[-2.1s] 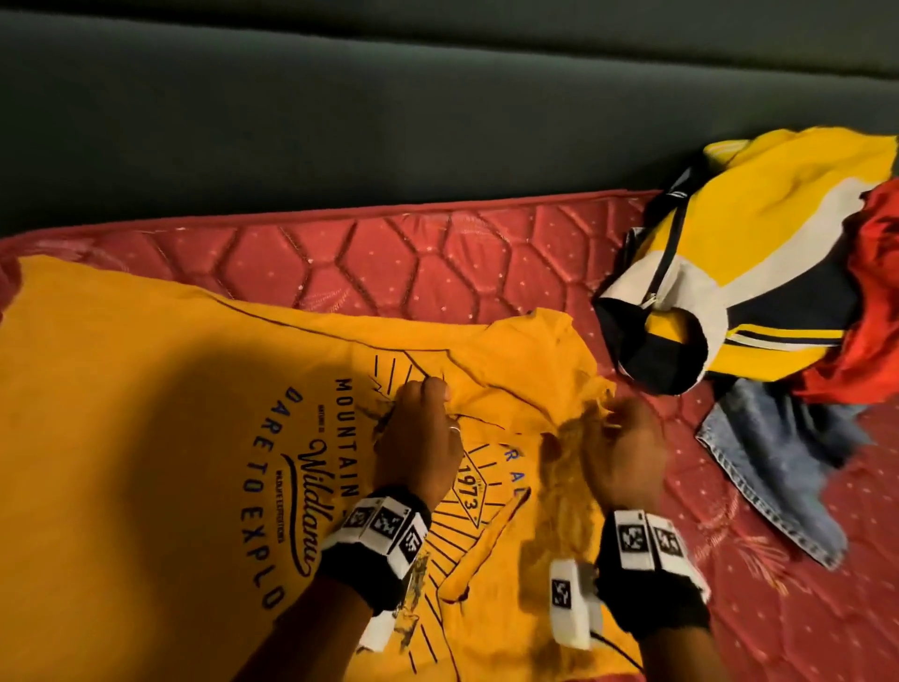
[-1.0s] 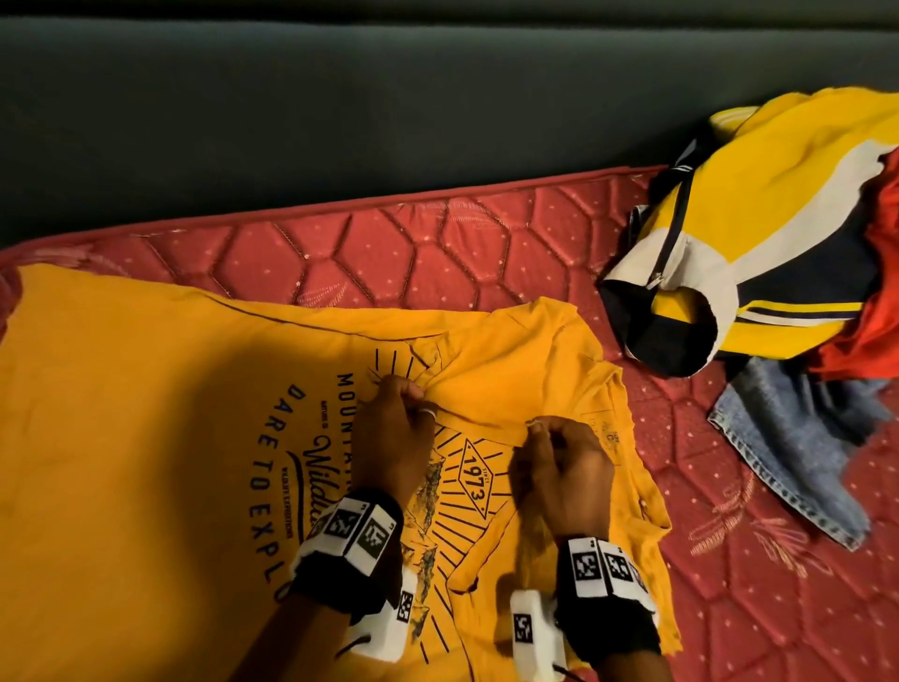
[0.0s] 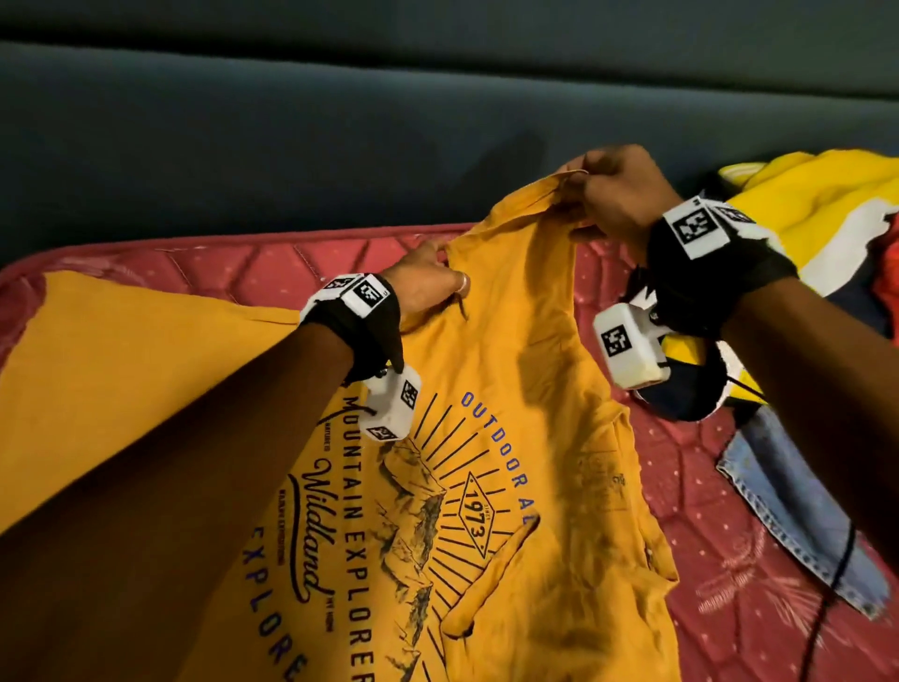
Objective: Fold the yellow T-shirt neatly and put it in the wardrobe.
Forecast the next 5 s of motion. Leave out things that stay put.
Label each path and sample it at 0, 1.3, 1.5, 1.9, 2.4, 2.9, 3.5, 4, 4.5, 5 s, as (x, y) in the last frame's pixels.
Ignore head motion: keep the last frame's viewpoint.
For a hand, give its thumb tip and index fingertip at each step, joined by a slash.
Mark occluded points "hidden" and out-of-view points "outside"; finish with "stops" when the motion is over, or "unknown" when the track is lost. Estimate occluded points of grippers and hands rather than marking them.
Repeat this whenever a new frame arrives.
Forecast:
yellow T-shirt: (330, 499) (325, 515) (322, 514) (325, 523) (322, 508) (315, 594) (295, 627) (290, 637) (319, 524) (320, 491)
left hand: (476, 293)/(453, 250) (425, 328)/(400, 283) (399, 311)/(385, 290) (430, 353)/(410, 340) (477, 624)/(457, 588) outside outside outside outside outside
right hand: (572, 190)/(550, 195) (564, 361)/(580, 355) (580, 366)/(604, 366) (615, 425)/(622, 425) (610, 660)/(664, 644) outside outside outside (664, 508)/(664, 521) (630, 538)/(629, 564)

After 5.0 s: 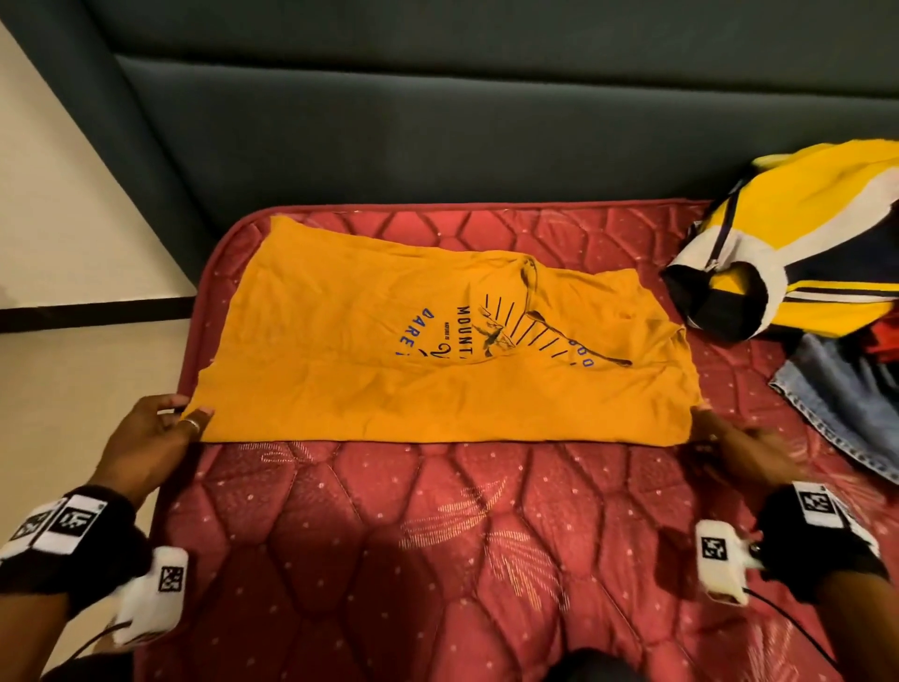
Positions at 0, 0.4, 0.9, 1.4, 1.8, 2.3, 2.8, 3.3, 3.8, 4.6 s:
yellow T-shirt: (449, 352) (451, 352) (474, 473) (475, 468) (468, 468) (472, 469) (467, 468) (463, 464) (464, 463) (480, 502)
left hand: (209, 409)/(188, 405) (233, 424)/(207, 447) (195, 565)/(149, 562) (245, 476)/(230, 471) (227, 486)/(218, 467) (229, 485)/(210, 482) (201, 466)/(191, 474) (260, 337)/(254, 335) (267, 340)/(273, 322) (336, 460)/(345, 412)
right hand: (690, 412)/(691, 444) (689, 426)/(703, 441) (777, 537)/(792, 584) (532, 474)/(533, 452) (552, 480)/(545, 469) (569, 492)/(559, 484) (573, 485)/(564, 477) (639, 374)/(635, 354) (648, 385)/(649, 370) (572, 458)/(580, 421)

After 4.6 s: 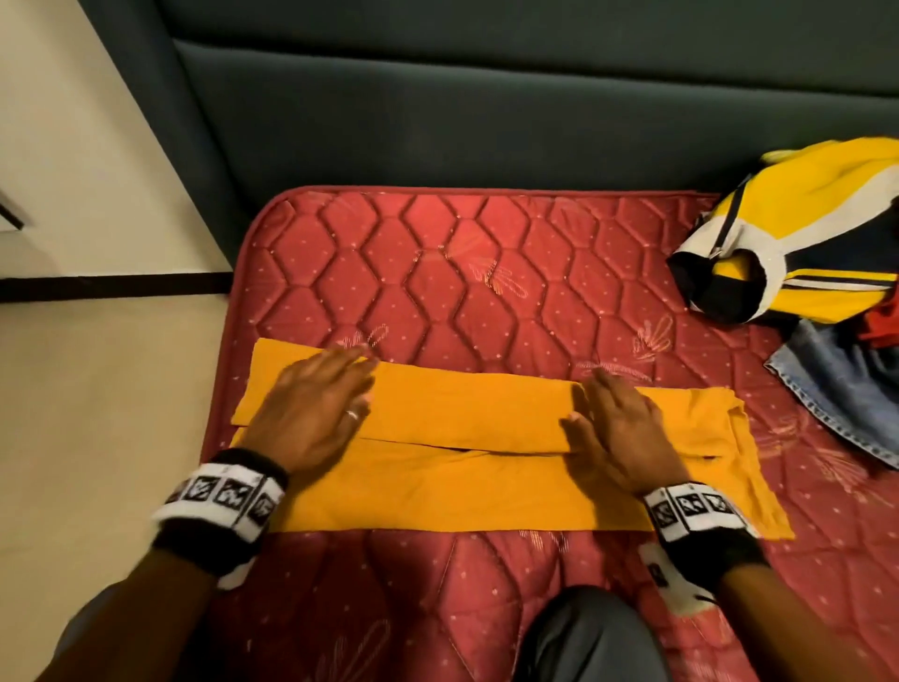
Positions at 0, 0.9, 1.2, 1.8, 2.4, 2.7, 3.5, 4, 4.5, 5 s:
yellow T-shirt: (492, 450) (499, 451) (498, 454) (495, 452) (540, 454) (595, 444) (578, 459) (578, 460) (573, 456) (508, 454)
left hand: (367, 403)/(374, 365) (404, 415)/(403, 365) (344, 425)/(322, 378) (296, 426)/(264, 411) (354, 389)/(351, 375) (605, 448)/(570, 384) (444, 444)/(402, 419) (439, 446)/(401, 416) (454, 429)/(417, 426) (359, 426)/(364, 413)
right hand: (576, 416)/(585, 387) (444, 387)/(462, 353) (377, 437)/(408, 400) (345, 445)/(374, 409) (437, 403)/(459, 371) (638, 439)/(654, 412) (545, 437)/(588, 417) (539, 464)/(543, 418) (568, 423)/(579, 396) (422, 429)/(458, 401)

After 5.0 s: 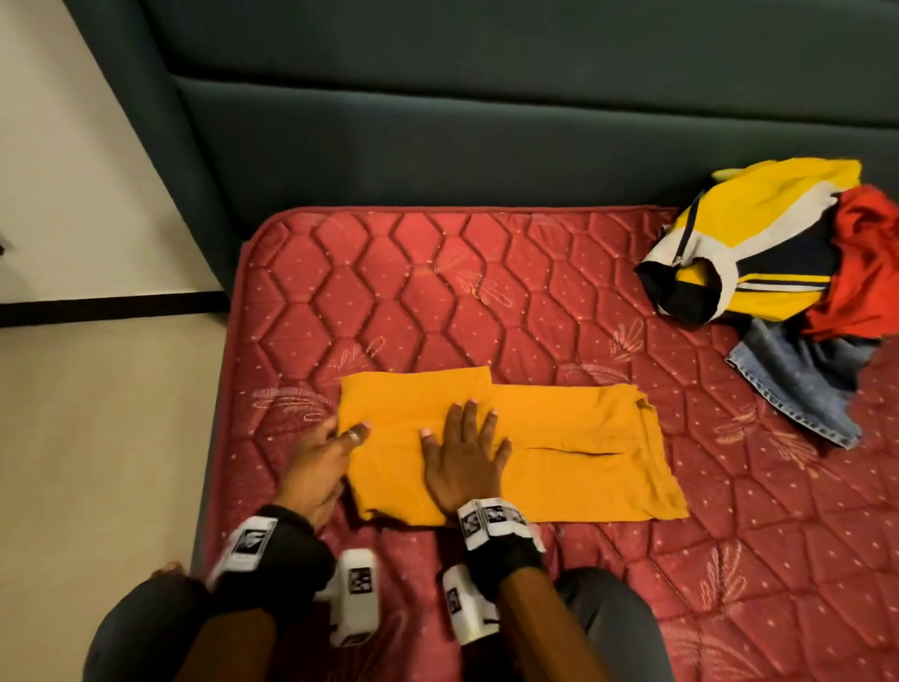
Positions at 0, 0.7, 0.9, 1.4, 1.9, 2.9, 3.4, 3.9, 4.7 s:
yellow T-shirt: (506, 450) (446, 423) (466, 447) (468, 460) (463, 458) (468, 461) (409, 468) stops
left hand: (368, 431)/(371, 419) (513, 397)/(483, 356) (559, 470)/(527, 435) (418, 404)/(394, 370) (378, 355)/(381, 362) (419, 397)/(405, 404) (350, 556)/(342, 575) (345, 534)/(343, 549) (348, 498)/(323, 490)
right hand: (425, 431)/(456, 404) (596, 424)/(571, 433) (575, 441)/(567, 449) (496, 458)/(514, 434) (490, 460)/(520, 431) (525, 486)/(547, 527) (508, 423)/(515, 412) (492, 515)/(492, 524) (492, 489)/(501, 497)

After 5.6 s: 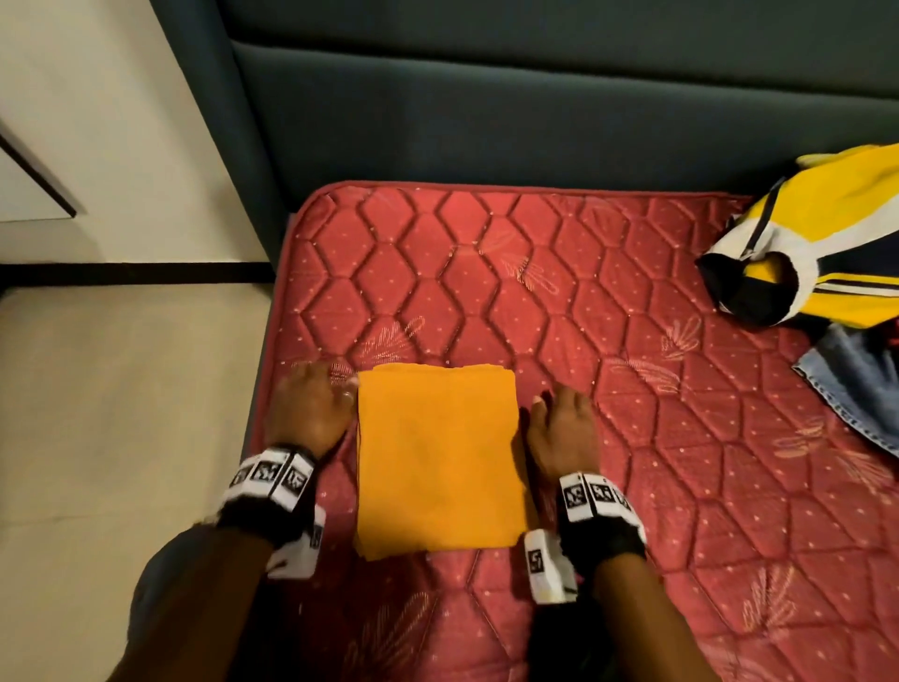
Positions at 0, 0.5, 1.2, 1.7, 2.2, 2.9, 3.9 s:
yellow T-shirt: (440, 458) (443, 458) (304, 328) hidden hidden hidden hidden
left hand: (356, 380)/(332, 371) (395, 471)/(365, 423) (209, 345)/(213, 244) unknown
right hand: (537, 400)/(552, 396) (506, 471)/(518, 428) (357, 339)/(365, 251) unknown

